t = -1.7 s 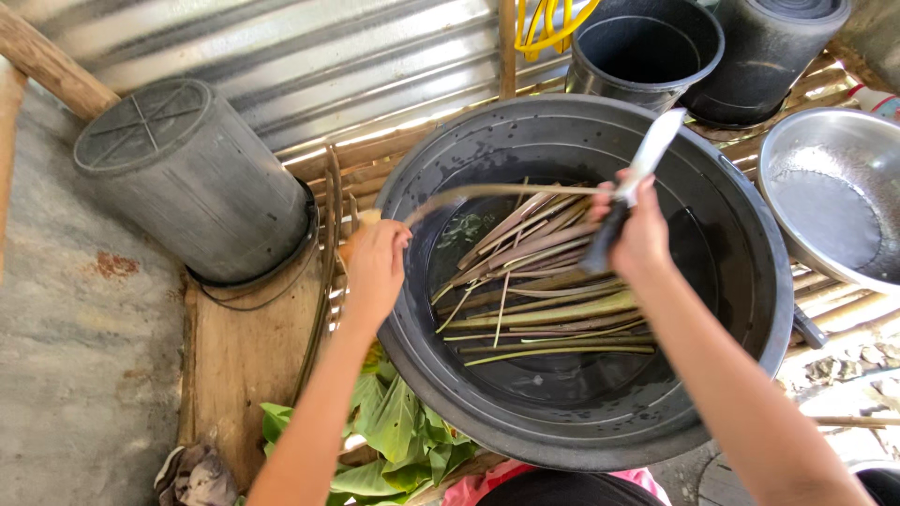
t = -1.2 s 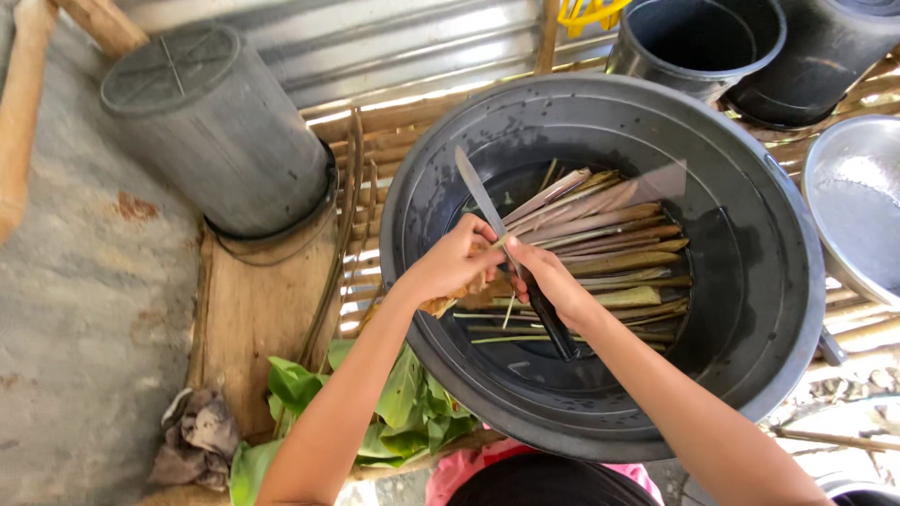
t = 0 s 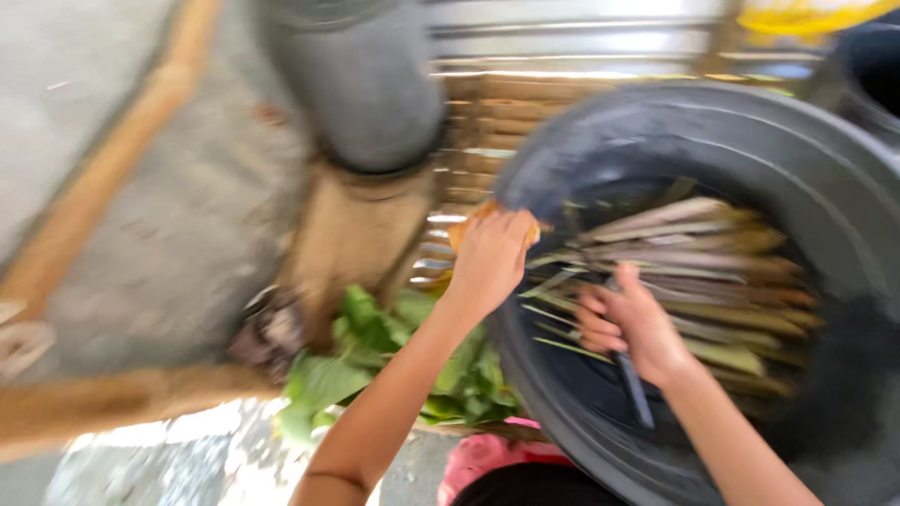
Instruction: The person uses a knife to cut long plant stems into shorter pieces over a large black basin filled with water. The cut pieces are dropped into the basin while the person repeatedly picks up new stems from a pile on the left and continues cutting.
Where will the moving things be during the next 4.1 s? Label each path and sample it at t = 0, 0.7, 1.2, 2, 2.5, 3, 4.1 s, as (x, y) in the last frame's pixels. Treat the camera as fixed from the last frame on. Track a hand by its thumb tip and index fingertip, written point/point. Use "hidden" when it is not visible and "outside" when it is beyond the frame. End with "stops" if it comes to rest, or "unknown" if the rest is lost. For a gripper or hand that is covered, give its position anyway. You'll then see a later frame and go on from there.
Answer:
black-handled knife: (613, 316) (584, 304) (597, 306) (605, 296) (585, 327) (599, 318) (620, 240)
taro stem with wilted yellow leaf: (485, 225) (304, 250) stops
taro stem with green leaf: hidden (392, 287) (397, 270) (415, 237) (473, 216) (510, 218) (485, 214)
left hand: (524, 242)/(526, 236) (410, 249)/(408, 236) (416, 240)/(415, 232) (456, 183)/(454, 175) (531, 202)/(528, 203) (583, 242)/(592, 238) (578, 208)/(576, 208)
right hand: (628, 261)/(605, 313) (587, 276)/(574, 303) (601, 274)/(588, 296) (613, 267)/(593, 284) (579, 327)/(572, 311) (605, 332)/(600, 308) (612, 287)/(639, 233)

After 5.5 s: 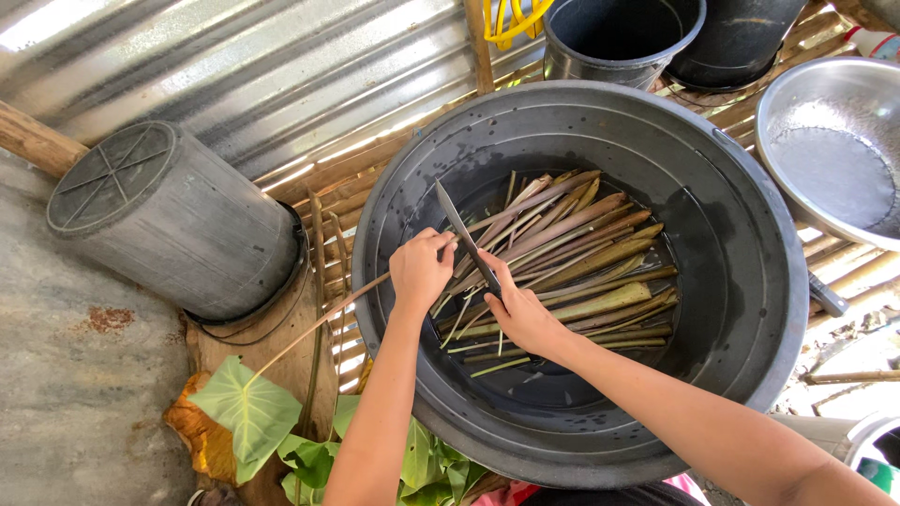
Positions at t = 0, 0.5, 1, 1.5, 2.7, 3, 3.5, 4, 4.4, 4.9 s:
black-handled knife: (475, 254) (495, 230) (624, 200) (506, 204) (477, 257) (481, 252) (515, 225) (632, 181) (671, 190) (511, 265)
taro stem with green leaf: (366, 288) (399, 273) (398, 254) (385, 260) (388, 262) (390, 262) (412, 266) (460, 247) (466, 236) (489, 252)
left hand: (452, 243)/(453, 238) (490, 258)/(506, 238) (478, 244)/(476, 235) (445, 243)/(447, 240) (461, 252)/(462, 251) (467, 252)/(468, 251) (484, 260)/(501, 238) (474, 236)/(467, 231) (467, 234)/(461, 228) (495, 254)/(488, 246)
right hand: (487, 298)/(484, 247) (499, 271)/(509, 261) (593, 203)/(599, 201) (510, 255)/(535, 200) (489, 300)/(488, 248) (490, 298)/(489, 245) (502, 256)/(508, 251) (594, 195)/(598, 193) (670, 187)/(649, 181) (503, 248)/(515, 280)

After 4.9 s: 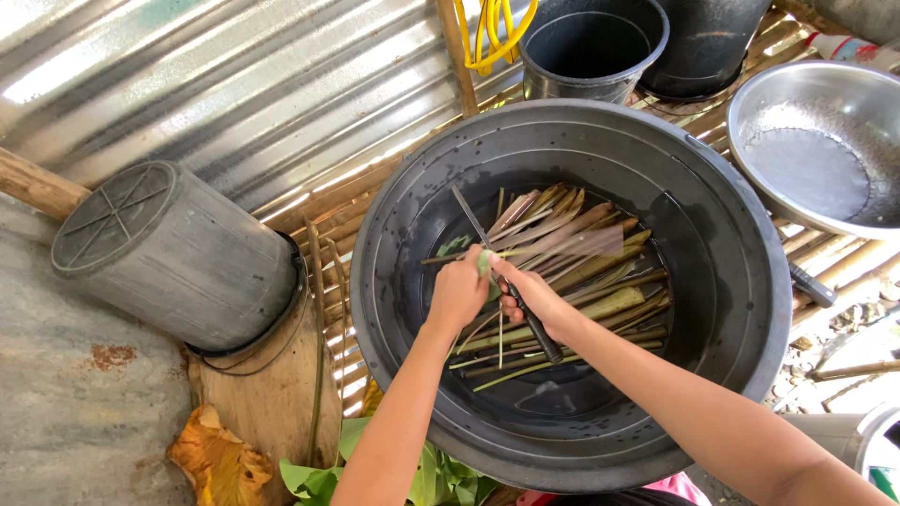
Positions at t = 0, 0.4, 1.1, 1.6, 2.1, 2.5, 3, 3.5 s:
black-handled knife: (503, 274) (511, 278) (511, 276) (520, 276) (519, 278) (516, 283) (516, 287) (522, 282)
taro stem with green leaf: (482, 263) (494, 264) (498, 264) (498, 266) (502, 262) (498, 255) (499, 261) (506, 272)
left hand: (487, 265)/(481, 257) (492, 270)/(484, 262) (490, 268)/(488, 266) (506, 270)/(502, 255) (496, 269)/(500, 258) (486, 262)/(491, 253) (490, 269)/(493, 261) (502, 278)/(506, 267)
right hand: (495, 257)/(509, 289) (505, 252)/(515, 289) (508, 254)/(518, 293) (514, 251)/(524, 291) (520, 250)/(520, 293) (520, 250)/(517, 297) (518, 249)/(520, 296) (519, 258)/(525, 294)

